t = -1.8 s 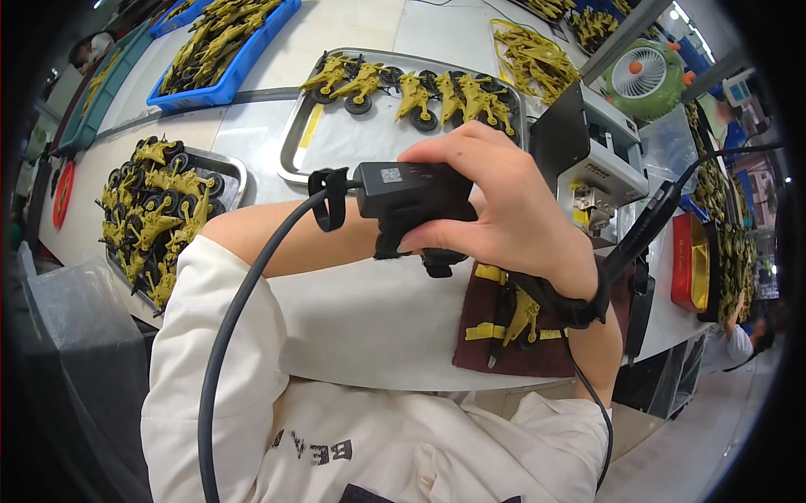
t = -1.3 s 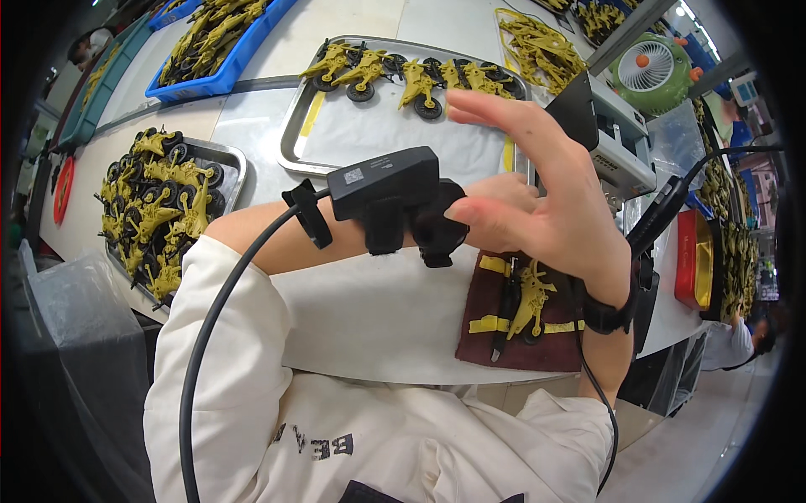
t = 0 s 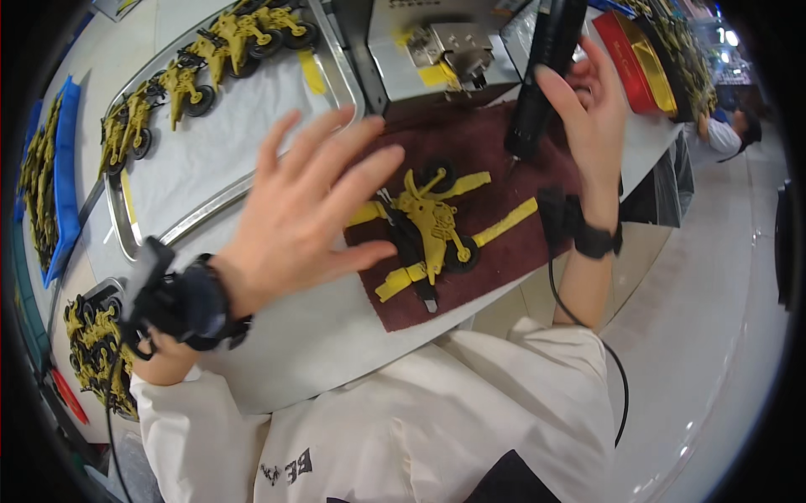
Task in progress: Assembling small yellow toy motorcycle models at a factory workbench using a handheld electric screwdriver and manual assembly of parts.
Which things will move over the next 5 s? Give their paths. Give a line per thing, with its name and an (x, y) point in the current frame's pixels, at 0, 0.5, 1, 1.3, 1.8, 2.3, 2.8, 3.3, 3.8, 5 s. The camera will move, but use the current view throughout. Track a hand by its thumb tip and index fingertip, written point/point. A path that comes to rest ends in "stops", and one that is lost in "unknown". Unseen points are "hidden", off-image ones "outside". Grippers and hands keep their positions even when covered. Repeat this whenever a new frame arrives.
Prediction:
black electric screwdriver: (549, 63) (608, 161) (613, 167) (629, 169) (626, 175) (643, 183) (659, 46) (425, 80) (414, 140) outside
yellow toy motorcycle: (431, 226) (422, 226) (96, 382) hidden hidden hidden hidden hidden hidden hidden
yellow toy motorcycle: (137, 119) (137, 119) (137, 119) (137, 119) (137, 119) (422, 234) (422, 216) (434, 218) stops
left hand: (362, 239)/(393, 141) (419, 278)/(418, 171) (120, 388)/(77, 387) (127, 173)/(91, 110) (139, 145)/(126, 89) (409, 285)/(432, 181) (441, 266)/(419, 167) (438, 275)/(425, 174) (440, 276)/(425, 174) (438, 272)/(421, 170)
right hand: (539, 74)/(569, 41) (589, 158)/(604, 113) (623, 153)/(631, 110) (616, 157)/(632, 115) (601, 161)/(622, 111) (623, 166)/(640, 121) unknown

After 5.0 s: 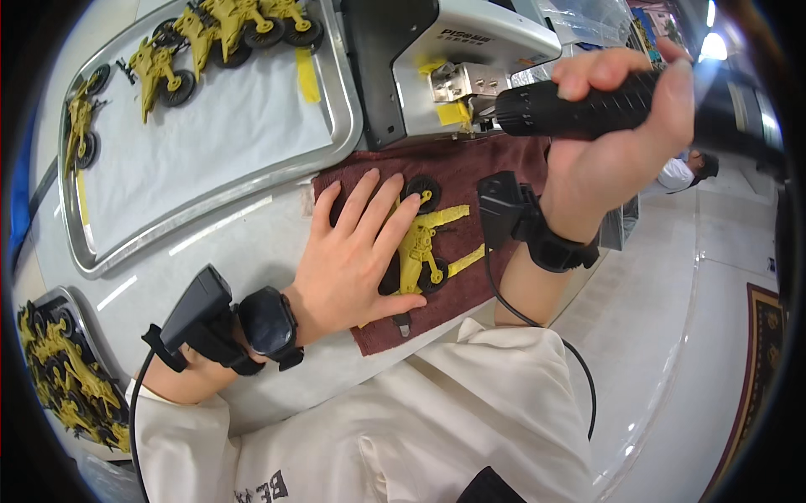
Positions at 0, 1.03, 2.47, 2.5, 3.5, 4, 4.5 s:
black electric screwdriver: (636, 106) (580, 284) (617, 223) (614, 220) (630, 134) (591, 343) (579, 316)
right hand: (691, 81)/(645, 36) (626, 361)/(656, 226) (655, 252)/(645, 125) (652, 243)/(638, 124) (715, 140)/(632, 88) (596, 418)/(651, 285) (552, 377)/(615, 285)

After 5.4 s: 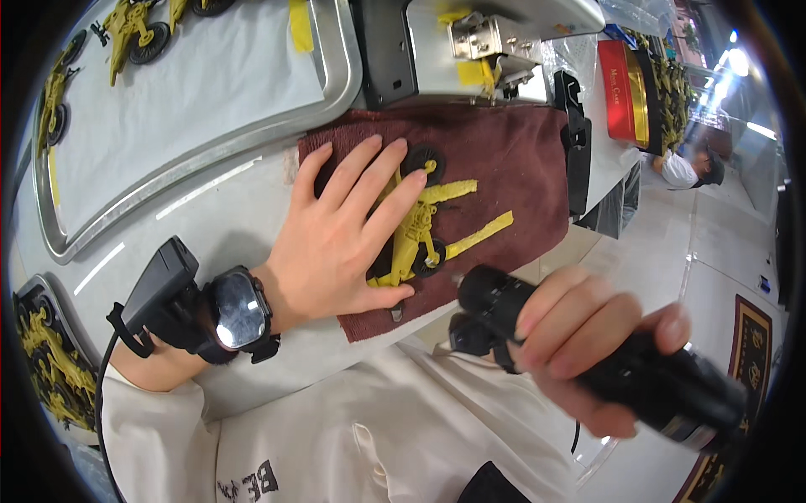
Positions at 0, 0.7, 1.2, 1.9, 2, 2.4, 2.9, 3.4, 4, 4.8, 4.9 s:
black electric screwdriver: (604, 355) (550, 353) (596, 217) (601, 192) (608, 201) (725, 186) (651, 311) (621, 244) (683, 173) (621, 242) (615, 237)
yellow toy motorcycle: (413, 224) (416, 236) (130, 233) hidden hidden hidden hidden hidden hidden hidden hidden
yellow toy motorcycle: (55, 94) (55, 94) (55, 94) (66, 79) hidden (392, 216) (409, 209) stops
left hand: (396, 285)/(421, 176) (408, 283)/(435, 179) (174, 310)/(76, 218) unknown
right hand: (600, 457)/(688, 324) (533, 393)/(588, 335) (616, 212)/(609, 163) (612, 196)/(609, 133) (622, 209)/(613, 143) unknown

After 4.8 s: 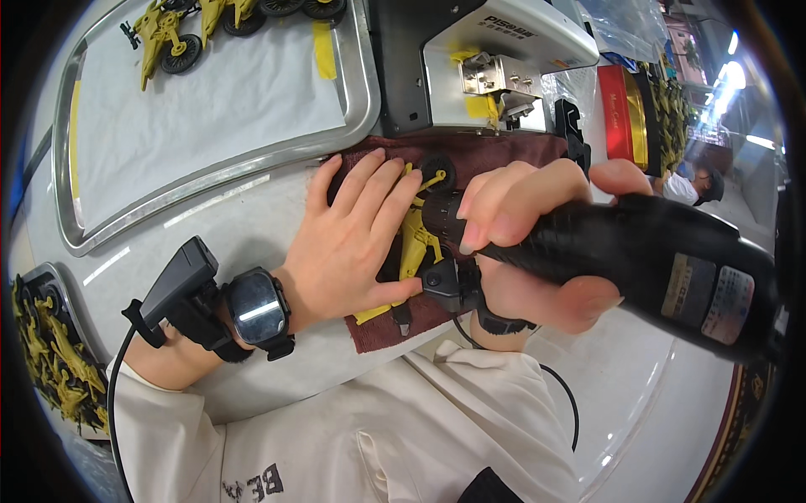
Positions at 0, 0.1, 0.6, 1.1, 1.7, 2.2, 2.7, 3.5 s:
black electric screwdriver: (602, 251) (595, 246) (660, 126) (624, 234) (617, 193) (660, 133) (593, 359) (653, 137)
left hand: (409, 279)/(415, 172) (407, 280)/(416, 173) (409, 288)/(420, 178) (403, 294)/(427, 182) (405, 298)/(426, 189) (401, 294)/(423, 191) (401, 289)/(426, 187) (404, 297)/(423, 189)
right hand: (604, 375)/(636, 159) (588, 365)/(610, 149) (750, 182)/(703, 65) (669, 305)/(660, 141) (637, 241)/(616, 112) (744, 268)/(722, 98) (590, 438)/(660, 311) (727, 132)/(629, 74)

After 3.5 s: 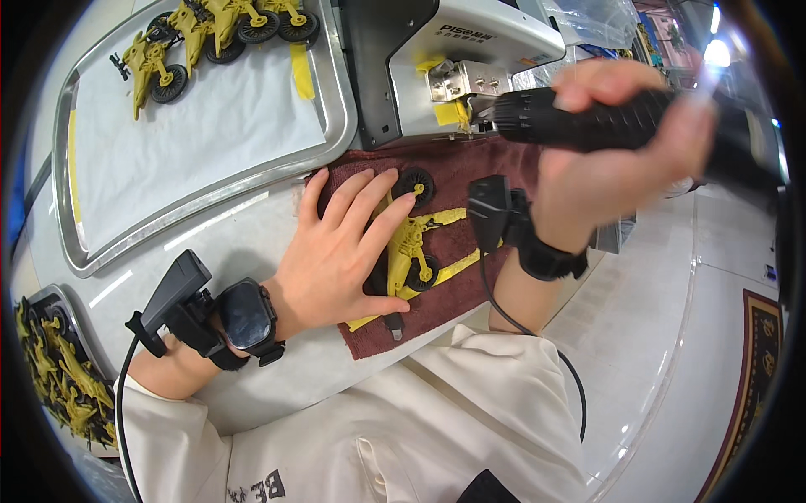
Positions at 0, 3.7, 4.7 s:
black electric screwdriver: (630, 126) (724, 206) (648, 191)
yellow toy motorcycle: (147, 67) (111, 102) (375, 244)
yellow toy motorcycle: (191, 30) (157, 27) (430, 348)
left hand: (399, 304)/(410, 197) (120, 147)/(105, 20) (353, 308)/(374, 147)

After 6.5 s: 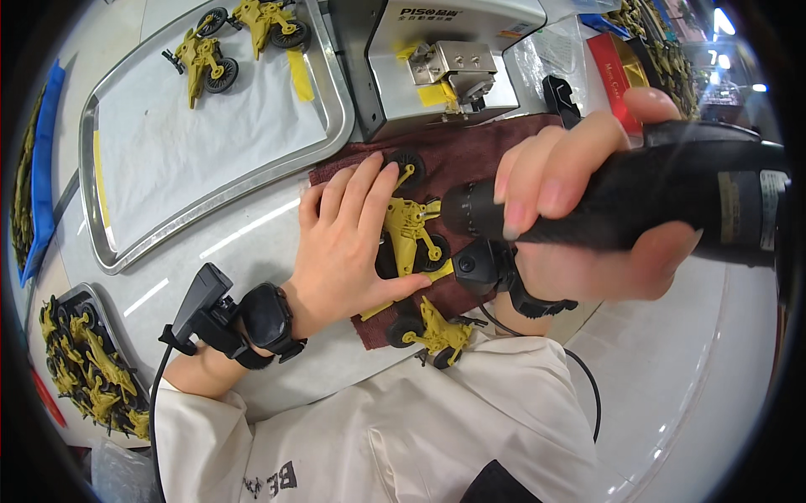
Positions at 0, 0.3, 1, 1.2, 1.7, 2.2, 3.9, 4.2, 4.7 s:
black electric screwdriver: (623, 201) (592, 220) (582, 200) (630, 193) (637, 182) (599, 307) (582, 330) (543, 340) (599, 325)
left hand: (412, 276)/(391, 165) (412, 277)/(392, 167) (423, 322)/(407, 192) unknown
right hand: (702, 249)/(604, 55) (655, 309)/(609, 94) (625, 276)/(548, 95) (735, 272)/(706, 110) (734, 220)/(670, 70) (608, 398)/(631, 241) (593, 430)/(628, 259) (516, 436)/(535, 283) (602, 436)/(641, 266)

